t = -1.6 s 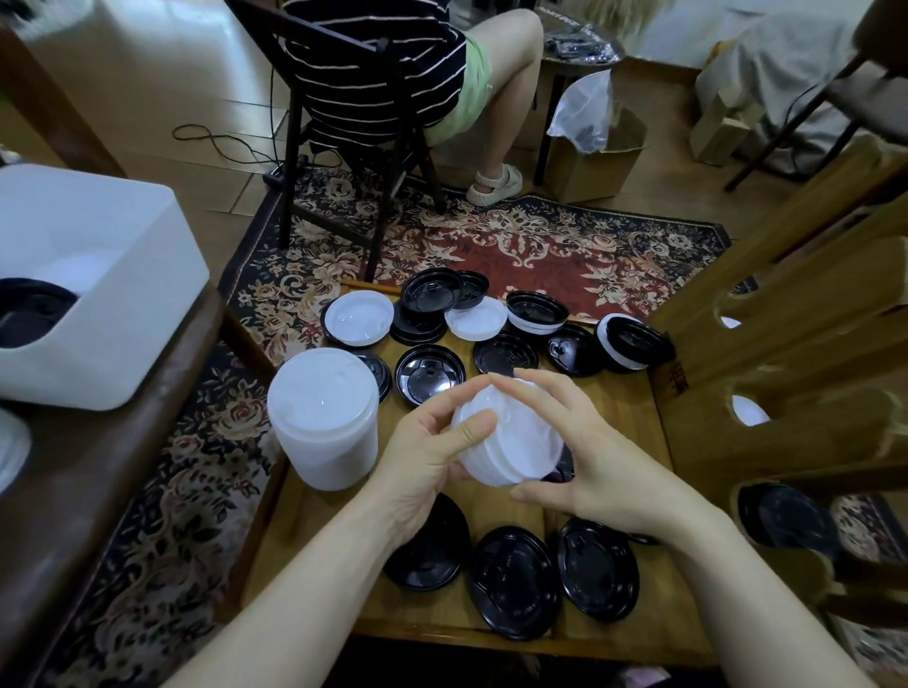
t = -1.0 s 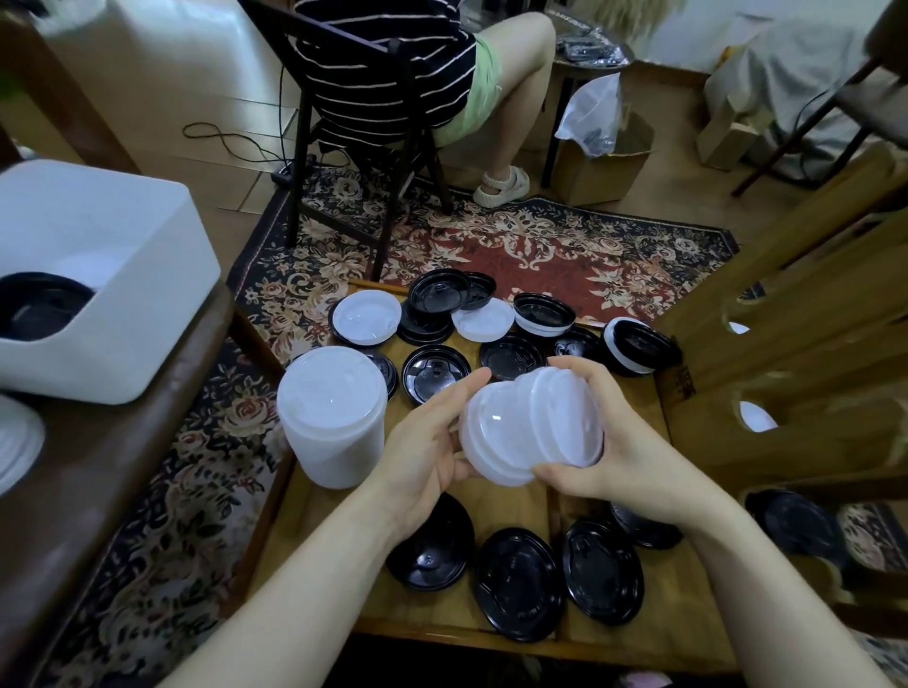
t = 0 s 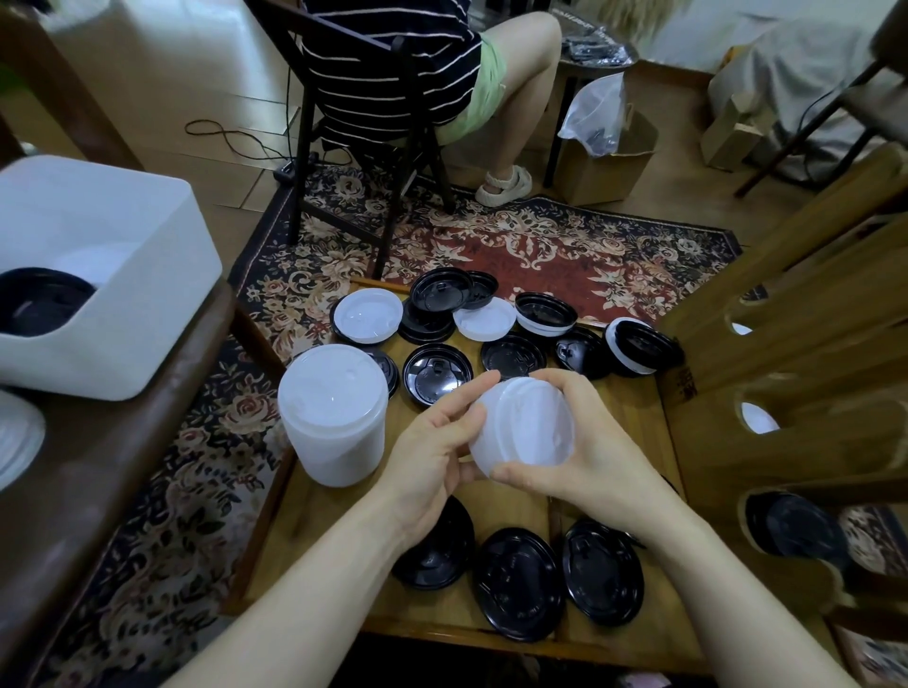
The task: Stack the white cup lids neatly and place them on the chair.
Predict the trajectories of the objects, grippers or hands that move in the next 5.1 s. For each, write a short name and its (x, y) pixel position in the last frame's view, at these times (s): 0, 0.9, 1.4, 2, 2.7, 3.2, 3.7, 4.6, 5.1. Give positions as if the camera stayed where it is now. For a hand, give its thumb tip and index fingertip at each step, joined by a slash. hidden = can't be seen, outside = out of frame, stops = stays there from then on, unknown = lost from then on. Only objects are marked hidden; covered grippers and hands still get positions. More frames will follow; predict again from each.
left hand: (482, 404)/(499, 375) (489, 402)/(499, 375) (477, 397)/(494, 375) (500, 412)/(507, 380) (478, 394)/(500, 377) (477, 397)/(498, 373) (494, 414)/(499, 375) (482, 412)/(500, 380) (513, 425)/(507, 375)
right hand: (493, 474)/(524, 382) (497, 469)/(539, 369) (548, 485)/(541, 370) (526, 490)/(519, 375) (526, 474)/(533, 369) (518, 472)/(528, 366) (520, 483)/(519, 378) (506, 489)/(508, 381) (475, 475)/(511, 377)

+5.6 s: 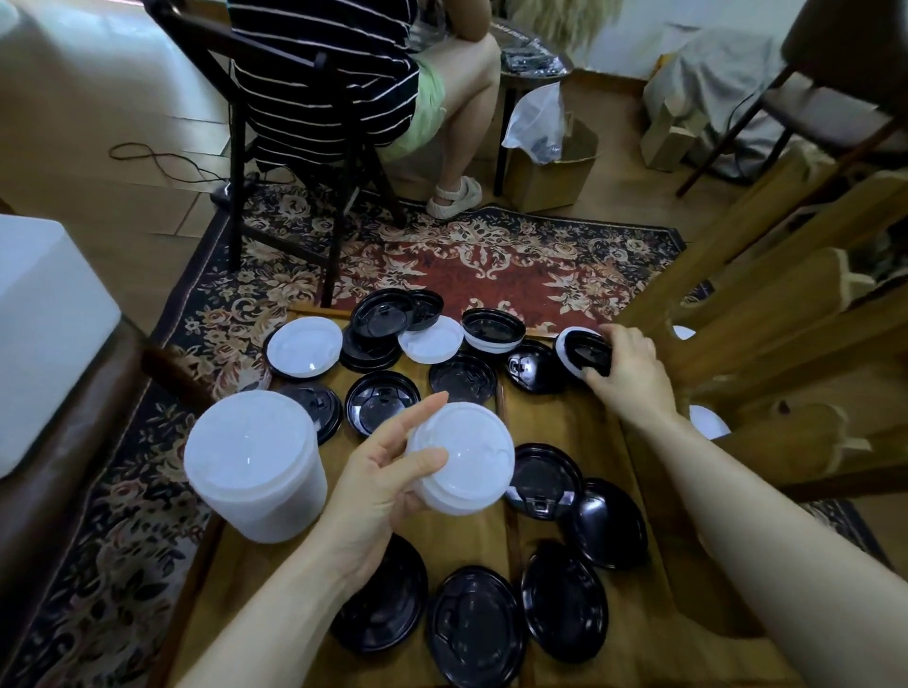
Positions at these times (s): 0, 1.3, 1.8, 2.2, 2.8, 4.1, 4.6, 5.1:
stack of white cup lids: (461, 457) (466, 431) (439, 436) (435, 457) (460, 451) (466, 464) (455, 449) (458, 440)
white cup lid: (570, 353) (579, 376) (497, 390) (464, 430) (484, 434) (471, 460) hidden hidden
black cup lid: (589, 352) (541, 419) stops
left hand: (448, 457)/(449, 399) (454, 425)/(458, 379) (427, 406)/(429, 375) (447, 433)/(433, 394) (417, 407)/(450, 404) (463, 461)/(460, 405) (450, 446)/(449, 393) (452, 434)/(452, 386)
right hand: (588, 370)/(601, 335) (590, 384)/(592, 391) (543, 405)/(515, 392) (481, 492)/(484, 487) (481, 470)/(493, 384) (461, 514)/(473, 411) (585, 409)/(585, 406) (589, 398)/(596, 404)

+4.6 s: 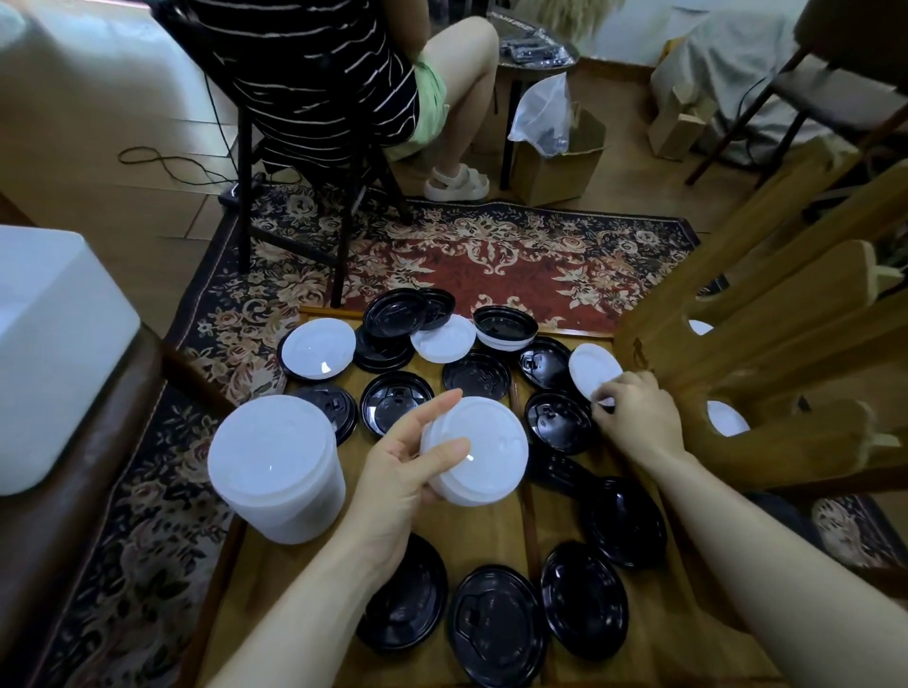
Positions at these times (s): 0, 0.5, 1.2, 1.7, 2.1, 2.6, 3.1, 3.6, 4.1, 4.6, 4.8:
stack of white cup lids: (474, 451) (476, 442) (461, 447) (473, 445) (479, 443) (481, 440) (483, 449) (464, 446) (452, 446) (447, 455) (450, 461)
white cup lid: (594, 372) (599, 389) (521, 443) (494, 446) (495, 438) (502, 433) (487, 445) hidden hidden hidden hidden
white cup lid: (444, 339) (444, 339) (444, 339) (444, 339) (444, 339) (444, 339) (444, 339) (444, 339) (427, 338) (436, 361) (459, 379)
black cup lid: (394, 314) (394, 314) (394, 314) (394, 314) (394, 314) (394, 314) (394, 314) (394, 314) (394, 314) (402, 323) (416, 370)
black cup lid: (436, 308) (436, 308) (436, 308) (436, 308) (436, 308) (436, 308) (436, 308) (436, 308) (439, 308) (442, 308) (455, 341)
left hand: (469, 449)/(466, 395) (471, 436)/(468, 388) (459, 419)/(462, 389) (458, 422)/(457, 392) (457, 419)/(460, 388) (427, 394)/(461, 385) (479, 420)/(472, 389) (472, 434)/(461, 384) (455, 428)/(446, 383) (450, 441)/(443, 395) (449, 442)/(445, 395)
right hand: (599, 406)/(599, 403) (604, 396)/(611, 401) (544, 406)/(522, 405) (497, 438)/(498, 401) (458, 476)/(489, 370) (494, 483)/(496, 376) (482, 491)/(481, 385) (476, 427)/(476, 367) (414, 347)/(397, 298) (435, 373)/(423, 342) (466, 397)/(455, 381)

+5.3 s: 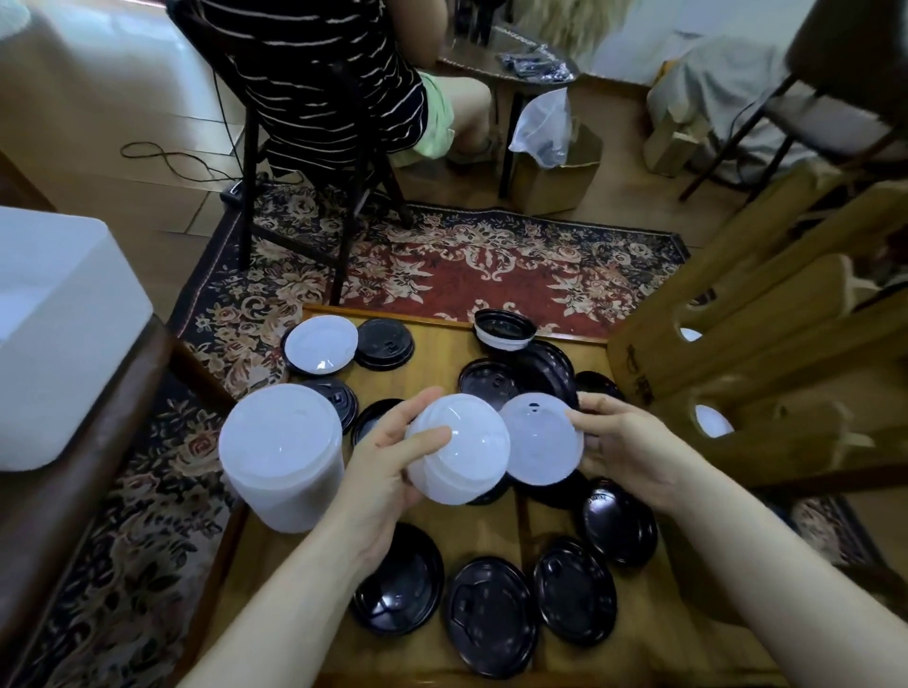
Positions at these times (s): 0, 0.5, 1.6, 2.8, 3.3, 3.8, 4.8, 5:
stack of white cup lids: (458, 448) (458, 452) (478, 465) (464, 450) stops
white cup lid: (539, 438) (546, 485) (491, 451) (468, 445) hidden hidden hidden hidden
white cup lid: (504, 340) (504, 340) (504, 340) (504, 340) (496, 348) (541, 397) (542, 388) (510, 430)
black cup lid: (505, 323) (505, 323) (505, 323) (505, 323) (496, 330) (500, 346) stops
left hand: (464, 442)/(448, 389) (451, 437)/(446, 392) (446, 426)/(468, 407) (464, 443)/(460, 388) (465, 433)/(461, 380) (469, 441)/(462, 389) (474, 444)/(456, 388) (483, 441)/(460, 385)
right hand: (559, 419)/(558, 403) (537, 463)/(572, 431) (494, 499)/(474, 416) (504, 402)/(489, 357) (524, 356)/(520, 347) (560, 402)/(557, 406) (519, 390)/(545, 363) (488, 404)/(520, 363)

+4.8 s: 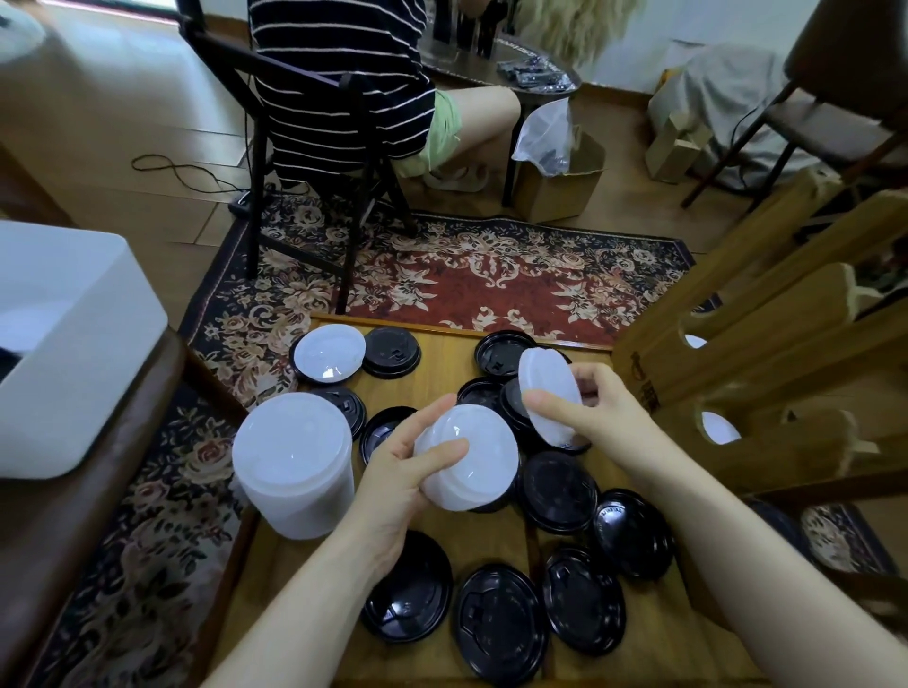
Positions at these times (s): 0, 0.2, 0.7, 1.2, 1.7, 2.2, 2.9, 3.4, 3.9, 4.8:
stack of white cup lids: (467, 458) (469, 453) (474, 458) (474, 451) (479, 444) (475, 451) (485, 434) (509, 422) (477, 391) outside
white cup lid: (548, 396) (517, 438) (493, 455) (490, 440) (495, 434) (477, 447) hidden hidden hidden hidden
left hand: (481, 451)/(463, 396) (490, 448)/(467, 393) (474, 451)/(464, 399) (467, 445)/(461, 397) (430, 408)/(451, 389) (461, 434)/(460, 394) (465, 416)/(464, 378) (492, 429)/(471, 381) (393, 395)/(397, 376) unknown
right hand: (525, 398)/(550, 370) (495, 412)/(525, 371) (488, 419)/(515, 442) (483, 410)/(481, 400) (486, 492)/(491, 383) (463, 501)/(477, 396) (470, 502)/(500, 378) (554, 448)/(532, 405) (507, 493)/(490, 404) unknown

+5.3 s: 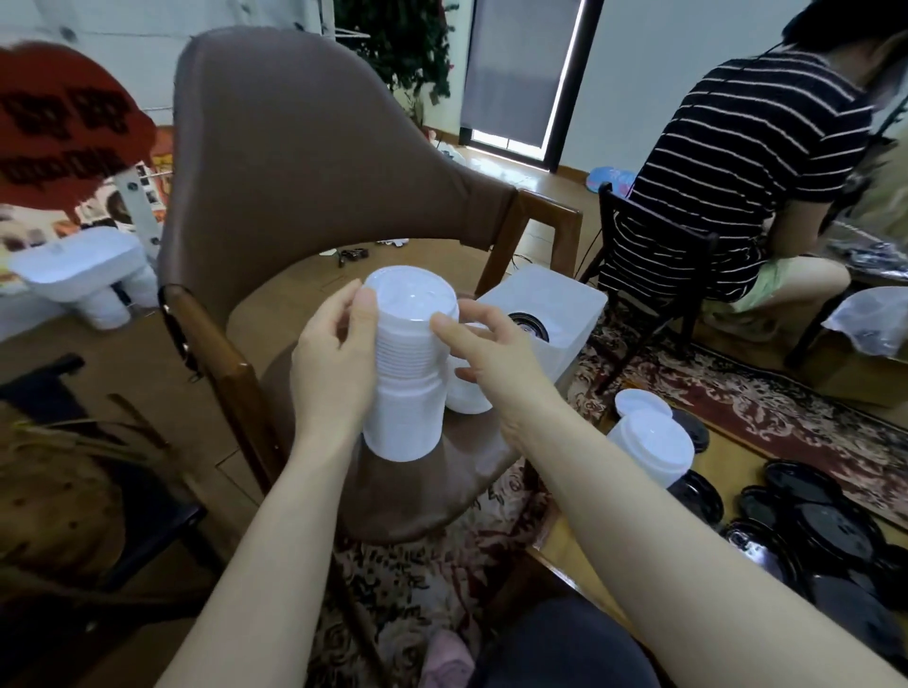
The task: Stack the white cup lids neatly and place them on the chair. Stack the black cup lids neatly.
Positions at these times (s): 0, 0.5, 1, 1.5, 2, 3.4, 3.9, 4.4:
stack of white cup lids: (410, 323) (413, 342) (413, 340) (410, 338) (409, 339) (425, 423) stops
white cup lid: (643, 404) (643, 404) (643, 404) (643, 404) (643, 404) (643, 404) (642, 408) (700, 404)
left hand: (361, 287)/(361, 274) (361, 307)/(364, 295) (359, 302)/(363, 287) (357, 293)/(362, 283) (404, 301)/(380, 267) (791, 588)/(794, 553) unknown
right hand: (432, 312)/(448, 301) (445, 329)/(451, 323) (444, 332)/(453, 321) (444, 334)/(451, 308) (471, 338)/(476, 305) (816, 506)/(805, 463) (663, 423)/(652, 403) (723, 409)/(718, 411)

